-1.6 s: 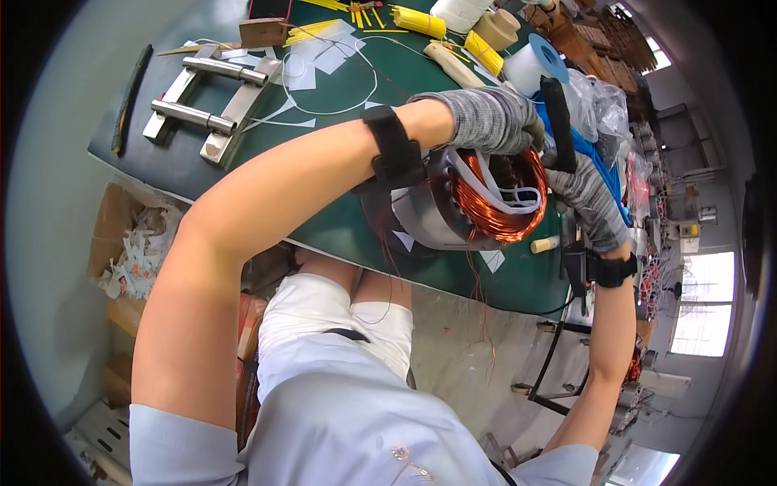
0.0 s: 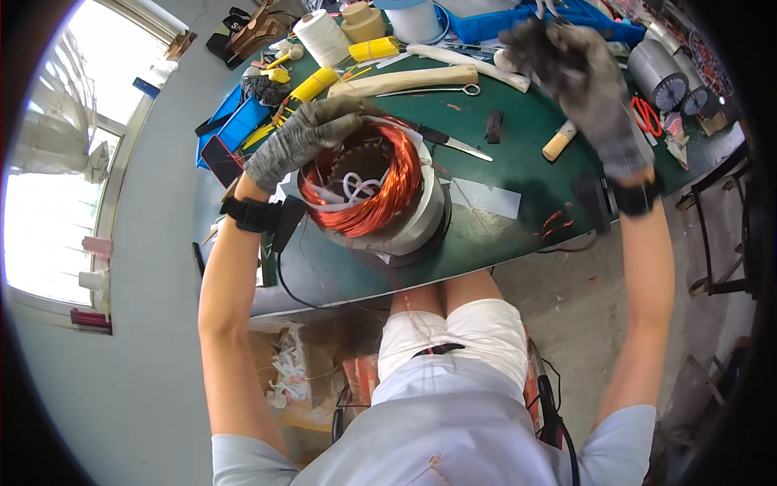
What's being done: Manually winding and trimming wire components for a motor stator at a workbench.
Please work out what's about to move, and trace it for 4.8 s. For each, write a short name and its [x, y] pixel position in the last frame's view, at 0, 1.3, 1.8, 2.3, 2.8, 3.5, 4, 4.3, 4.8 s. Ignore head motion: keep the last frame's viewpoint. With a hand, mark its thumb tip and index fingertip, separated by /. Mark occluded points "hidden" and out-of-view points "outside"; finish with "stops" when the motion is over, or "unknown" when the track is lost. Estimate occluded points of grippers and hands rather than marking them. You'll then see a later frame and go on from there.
motor stator with copper windings: [370, 188] [370, 192] [398, 196] [381, 175] [381, 175] [401, 175] [379, 173] stops
small wire cutters: hidden [492, 183] [535, 163] [544, 87] [375, 103] [396, 104] [524, 94] [560, 105] [486, 117]
left hand: [358, 121]/[376, 113] [365, 133]/[387, 116] [389, 131]/[418, 121] [348, 121]/[367, 95] [346, 115]/[366, 104] [354, 120]/[373, 107] [307, 132]/[319, 109] [274, 158]/[283, 134] [346, 118]/[362, 101]
right hand: [562, 37]/[537, 32] [483, 175]/[505, 187] [478, 176]/[513, 179] [512, 114]/[504, 87] [349, 88]/[336, 84] [353, 95]/[348, 79] [491, 103]/[501, 92] [555, 123]/[562, 120] [468, 139]/[464, 120]

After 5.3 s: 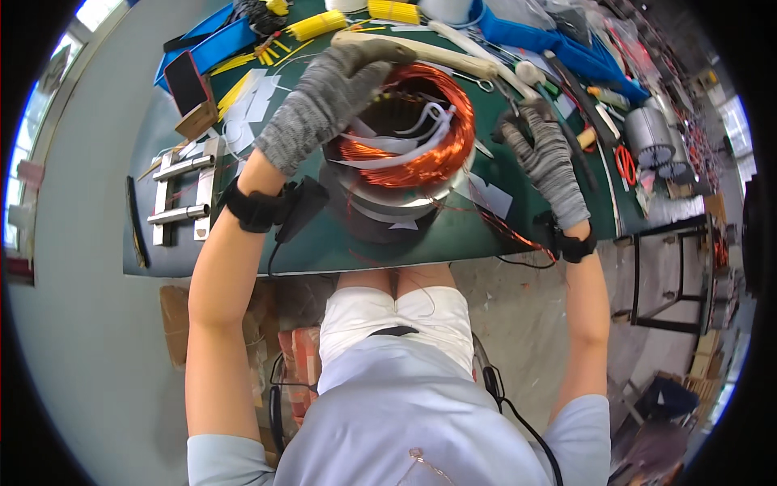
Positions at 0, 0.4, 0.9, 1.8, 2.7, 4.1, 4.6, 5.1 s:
white insulation paper sheet: [488, 197] [488, 197] [468, 212] [504, 177] [470, 177] [455, 62] [459, 55] [463, 52]
left hand: [387, 68]/[401, 58] [401, 94]/[432, 66] [426, 132]/[427, 109] [393, 136]/[399, 133] [415, 162]/[439, 104] [394, 70]/[406, 56] [407, 72]/[423, 59] [407, 59]/[423, 49]
right hand: [508, 135]/[517, 119] [480, 259]/[487, 240] [463, 272]/[467, 241] [498, 165]/[494, 146] [465, 179]/[476, 176] [482, 81]/[469, 67] [480, 68]/[480, 69] [485, 65]/[484, 62]

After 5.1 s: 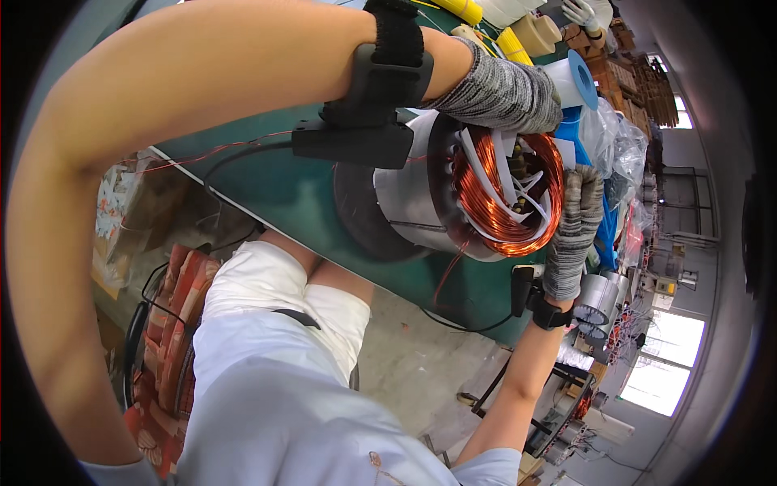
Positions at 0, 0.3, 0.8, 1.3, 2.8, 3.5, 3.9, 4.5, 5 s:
motor stator with copper windings: [474, 188] [476, 190] [475, 189] [477, 197] [473, 177] [467, 178] [466, 175] [465, 172] [483, 182]
white insulation paper sheet: [565, 156] [568, 196] [566, 187] [568, 179] [547, 133] [549, 146] [540, 135] [533, 121] [555, 137]
left hand: [540, 127]/[551, 130] [543, 129]/[553, 132] [539, 128]/[548, 135] [543, 126]/[550, 136] [506, 109]/[539, 115] [530, 138]/[531, 124] [525, 136]/[532, 119] [527, 135]/[540, 106] [546, 139]/[551, 131]
right hand: [570, 180]/[568, 176] [569, 220]/[571, 205] [555, 216]/[561, 193] [571, 195]/[569, 188] [547, 159]/[553, 127] [568, 151]/[567, 136] [551, 145]/[543, 136] [557, 149]/[548, 146] [568, 160]/[559, 160]

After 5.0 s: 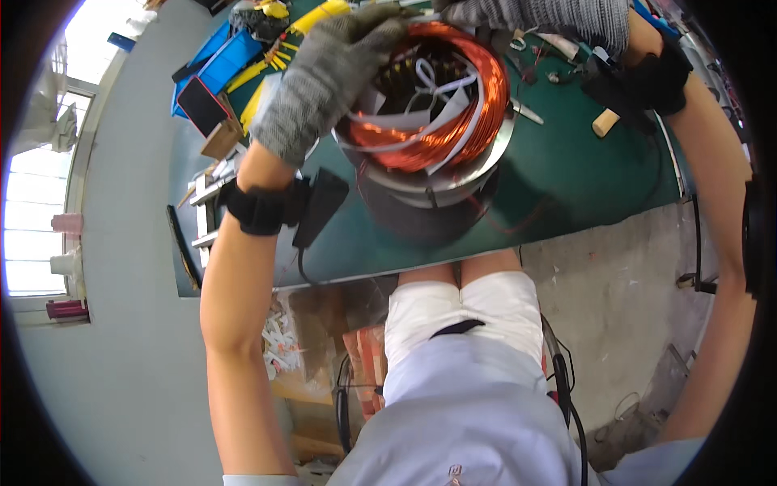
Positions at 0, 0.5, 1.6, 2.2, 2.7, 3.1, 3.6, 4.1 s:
motor stator with copper windings: [427, 115] [420, 118] [451, 107] [453, 114] [467, 114] [468, 115] stops
flat blade tool with long black handle: [522, 109] [522, 109] hidden outside outside outside [583, 19] outside
white insulation paper sheet: [422, 18] [414, 27] [439, 20] hidden hidden hidden hidden hidden
left hand: [408, 36]/[415, 20] [392, 43]/[397, 23] [409, 33]/[418, 21] [411, 39]/[416, 22] [423, 40]/[427, 20] [398, 44]/[421, 17] [432, 36]/[440, 22] [445, 31]/[455, 17]
right hand: [462, 11]/[460, 20] [449, 22]/[448, 28] [504, 68]/[501, 56] unknown

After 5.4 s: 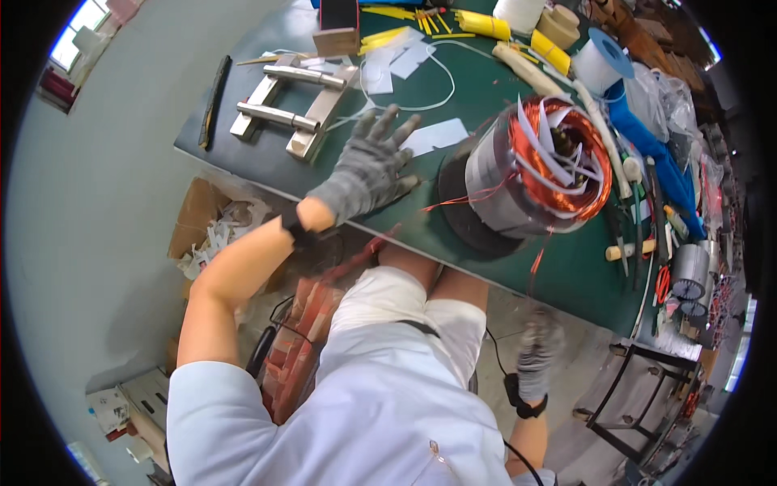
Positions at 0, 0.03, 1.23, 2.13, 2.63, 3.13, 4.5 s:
motor stator with copper windings: [537, 168] [537, 168] [510, 153] [502, 137] [502, 128] [514, 130] [543, 165]
white insulation paper sheet: [435, 136] [435, 136] [635, 315] [562, 217] [552, 176] [557, 163] [609, 121]
left hand: [410, 180]/[409, 155] [404, 190]/[403, 164] [549, 169]/[567, 168] [542, 184]/[600, 155] [545, 184]/[583, 138] [561, 197]/[603, 160] [538, 86]/[565, 83]
right hand: [521, 321]/[523, 311] [503, 329]/[505, 319] [621, 325]/[637, 314] [577, 235]/[588, 244] [559, 217]/[579, 217] [569, 210]/[588, 191] [611, 149]/[607, 136]

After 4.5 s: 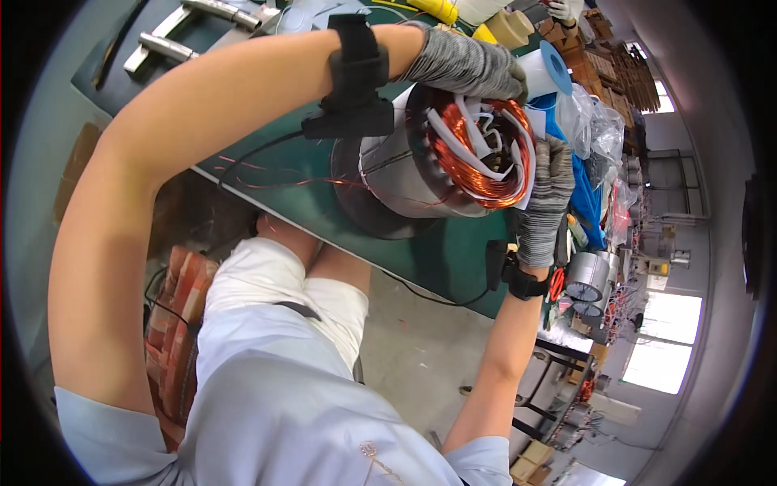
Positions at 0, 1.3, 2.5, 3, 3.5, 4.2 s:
motor stator with copper windings: [452, 152] [471, 157] [453, 152] [459, 146] [458, 153] [450, 153]
flat blade tool with long black handle: [497, 199] [497, 199] [497, 199] [497, 199] [497, 199] [565, 195]
white insulation paper sheet: [535, 125] [468, 79] [460, 72] [472, 88] [460, 93] [488, 125]
left hand: [474, 72]/[506, 77] [512, 100]/[511, 102] [490, 95]/[498, 79] [499, 90]/[503, 95] [475, 87]/[482, 86] [242, 80]/[253, 51]
right hand: [536, 152]/[534, 138] [530, 90]/[514, 92] [531, 128]/[521, 123] [532, 148]/[523, 139] [511, 192]/[514, 175] [550, 206]/[554, 200]

